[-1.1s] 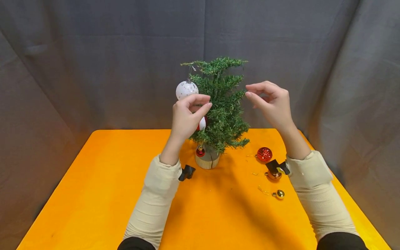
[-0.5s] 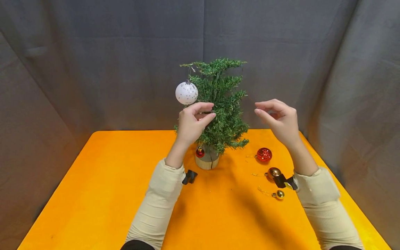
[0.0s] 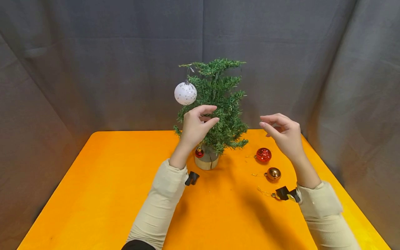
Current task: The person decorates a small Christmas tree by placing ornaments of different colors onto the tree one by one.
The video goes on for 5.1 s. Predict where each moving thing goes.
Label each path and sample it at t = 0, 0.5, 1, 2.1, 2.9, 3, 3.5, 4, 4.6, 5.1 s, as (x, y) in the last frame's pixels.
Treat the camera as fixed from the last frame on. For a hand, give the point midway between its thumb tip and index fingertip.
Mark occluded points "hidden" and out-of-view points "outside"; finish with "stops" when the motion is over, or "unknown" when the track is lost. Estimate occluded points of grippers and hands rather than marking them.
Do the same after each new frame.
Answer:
small gold ball ornament: (279, 197) (279, 197) (279, 197) (279, 197) (279, 194) (279, 194) (279, 193) (277, 189) (271, 177) (266, 171)
right hand: (259, 123) (263, 137) (268, 153) (273, 177) (271, 188) (272, 189) (273, 190) (272, 186) (265, 175) (261, 169)

